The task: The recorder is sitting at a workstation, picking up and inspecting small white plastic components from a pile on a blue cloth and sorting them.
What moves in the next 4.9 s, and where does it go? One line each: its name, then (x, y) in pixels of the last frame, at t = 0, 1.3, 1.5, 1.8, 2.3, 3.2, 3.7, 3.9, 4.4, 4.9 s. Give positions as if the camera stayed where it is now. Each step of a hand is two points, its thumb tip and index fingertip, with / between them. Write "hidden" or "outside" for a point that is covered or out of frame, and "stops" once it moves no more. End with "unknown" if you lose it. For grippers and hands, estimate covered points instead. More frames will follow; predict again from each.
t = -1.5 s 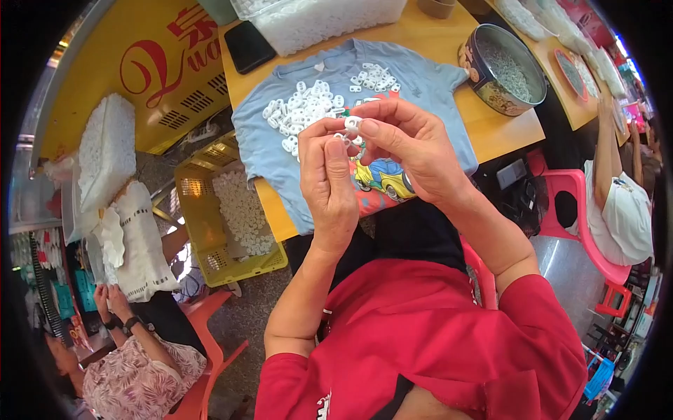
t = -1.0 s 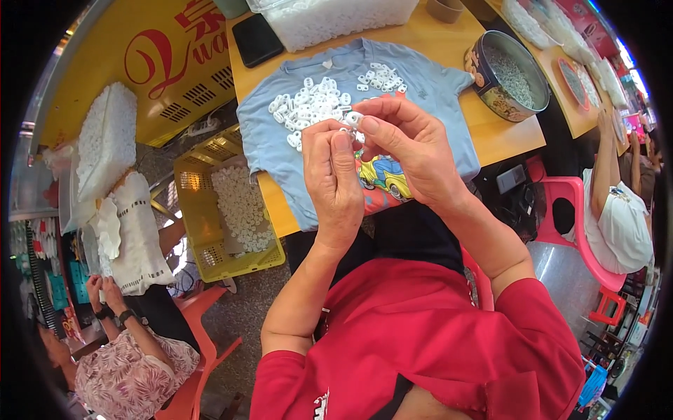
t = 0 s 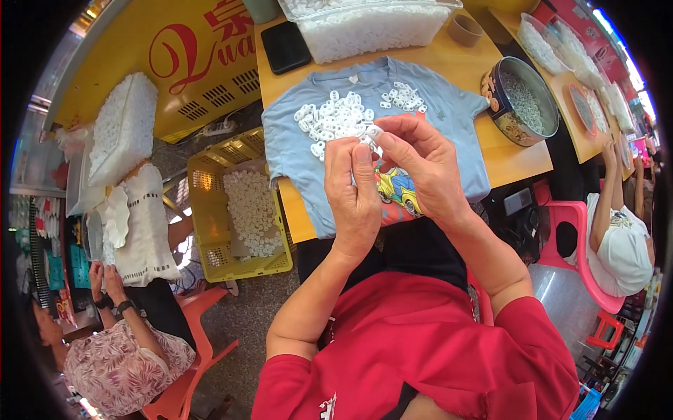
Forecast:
white plastic cord-lock shell: (373, 132) (372, 158) (377, 162) (373, 160) (358, 137) (382, 124) (380, 139) (385, 138) (382, 139) hidden
white plastic cord-lock insert: (366, 141) hidden hidden hidden hidden (361, 145) (371, 143) (368, 144) (372, 147) (377, 159)
left hand: (363, 148)/(371, 157) (369, 167)/(373, 124) (369, 168)/(392, 124) (368, 168)/(395, 125) (352, 144)/(357, 146) (356, 148)/(364, 162) (366, 150)/(372, 160) (363, 149)/(372, 158) (367, 151)/(375, 165) (366, 157)/(375, 174)
right hand: (386, 139)/(379, 124) (387, 155)/(373, 152) (391, 158)/(379, 153) (390, 159)/(377, 150) (374, 137)/(361, 128) (395, 124)/(378, 115) (394, 135)/(371, 130) (398, 131)/(376, 128) (392, 134)/(384, 139) (394, 162)/(397, 162)

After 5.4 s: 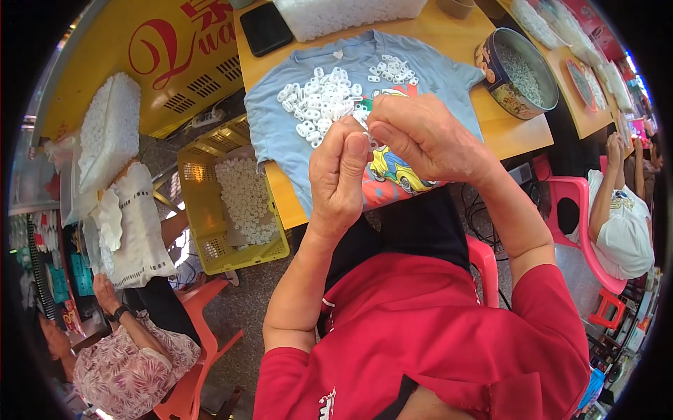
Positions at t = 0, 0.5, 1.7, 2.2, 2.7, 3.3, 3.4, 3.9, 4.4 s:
white plastic cord-lock shell: hidden hidden (387, 104) (397, 98) (384, 106) (396, 103) (397, 103) (386, 116) (379, 115)
white plastic cord-lock insert: (367, 134) hidden (367, 125) (364, 124) (375, 127) (378, 128) (377, 126) (380, 126) hidden
left hand: (358, 134)/(365, 150) (360, 122)/(367, 137) (355, 125)/(374, 121) (356, 124)/(371, 126) (365, 126)/(378, 132) (372, 129)/(382, 132) (373, 128)/(381, 133) (376, 131)/(382, 137) (365, 127)/(373, 137)
right hand: (375, 133)/(385, 134) (370, 126)/(382, 128) (403, 99)/(387, 83) (408, 97)/(392, 90) (401, 109)/(384, 93) (406, 99)/(388, 92) (404, 98)/(386, 93) (398, 115)/(383, 108) (389, 116)/(375, 106)

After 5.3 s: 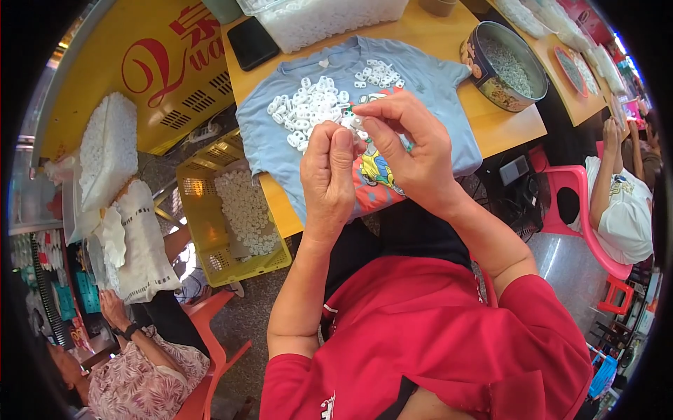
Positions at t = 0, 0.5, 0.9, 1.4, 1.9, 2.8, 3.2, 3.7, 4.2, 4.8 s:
white plastic cord-lock shell: hidden hidden hidden (354, 123) (348, 124) (345, 129) (340, 135) (341, 128) (363, 109) (351, 125)
left hand: (342, 132)/(351, 143) (342, 133)/(350, 145) (342, 133)/(352, 147) (341, 132)/(346, 147) (341, 132)/(346, 146) (331, 143)/(339, 116) (318, 150)/(348, 104) (337, 138)/(342, 149) (333, 143)/(337, 153) (339, 140)/(341, 151)
right hand: (371, 124)/(360, 110) (370, 119)/(360, 108) (372, 117)/(357, 107) (368, 121)/(355, 113) (363, 128)/(355, 116) (362, 130)/(346, 116) (355, 137)/(340, 126) (357, 133)/(345, 117) (374, 110)/(362, 100) (366, 123)/(348, 115)

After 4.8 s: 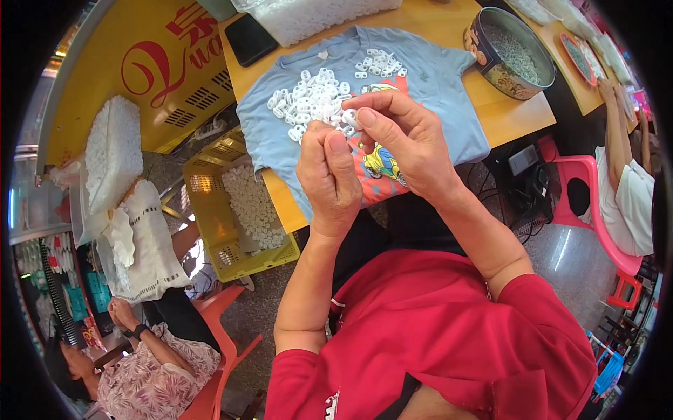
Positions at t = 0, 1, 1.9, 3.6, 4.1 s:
white plastic cord-lock shell: (350, 117) (340, 120) (326, 127) (333, 138) (325, 133)
left hand: (338, 133)/(341, 144) (331, 132)/(337, 143) (317, 137)/(331, 149) (324, 149)/(357, 95) (313, 143)/(349, 93)
right hand: (366, 115)/(347, 107) (357, 121)/(344, 110) (342, 133)/(330, 119) (349, 134)/(332, 126) (342, 130)/(328, 122)

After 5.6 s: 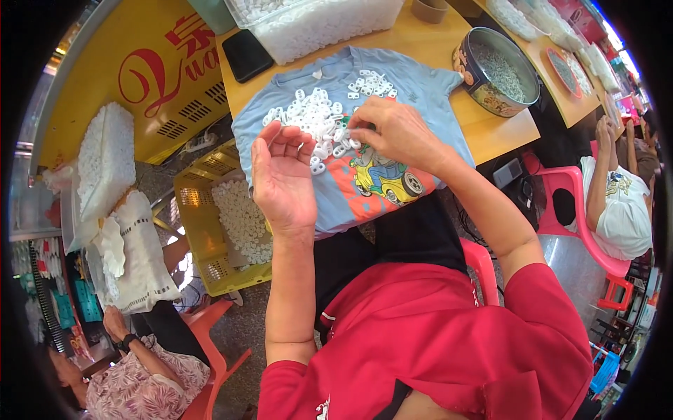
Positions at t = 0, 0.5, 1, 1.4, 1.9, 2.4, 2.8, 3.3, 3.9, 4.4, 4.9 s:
white plastic cord-lock insert: hidden hidden (390, 94) (391, 95) (367, 139) (367, 146) (362, 142) (370, 149) stops
left hand: (254, 145)/(275, 124) (272, 141)/(288, 127) (355, 150)/(369, 142) (359, 149)/(368, 143) (358, 150)/(354, 133) (362, 151)/(355, 139) (359, 147)/(357, 140) (367, 154)/(367, 147) (372, 155)/(372, 148) (368, 152)/(370, 143) (368, 152)/(370, 147)
right hand: (357, 133)/(361, 127) (390, 91)/(389, 82) (400, 95)/(403, 89) (398, 98)/(400, 94) (379, 136)/(366, 130) (380, 140)/(371, 145) (372, 149)/(371, 143) (388, 149)/(386, 143) (417, 103)/(417, 98) (423, 90)/(425, 86) (434, 68)/(429, 85)

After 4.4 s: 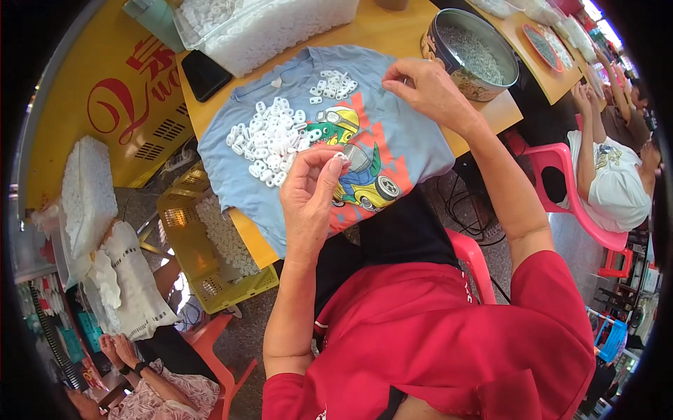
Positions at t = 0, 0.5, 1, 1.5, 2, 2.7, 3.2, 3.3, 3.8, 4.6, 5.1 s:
white plastic cord-lock insert: (343, 159) (341, 158) (342, 159) (343, 158) (340, 158) (337, 156) (341, 158) (338, 156) (337, 154) (333, 152) (330, 152)
right hand: (391, 84)/(393, 79) (399, 59)/(396, 78) (389, 94)/(391, 89) (377, 91)/(379, 85) (386, 108)/(387, 102) (387, 108)/(388, 99) (393, 104)/(395, 99) (389, 103)/(390, 101) (353, 145)/(341, 142) (347, 148)/(338, 141) (344, 147)/(335, 139)

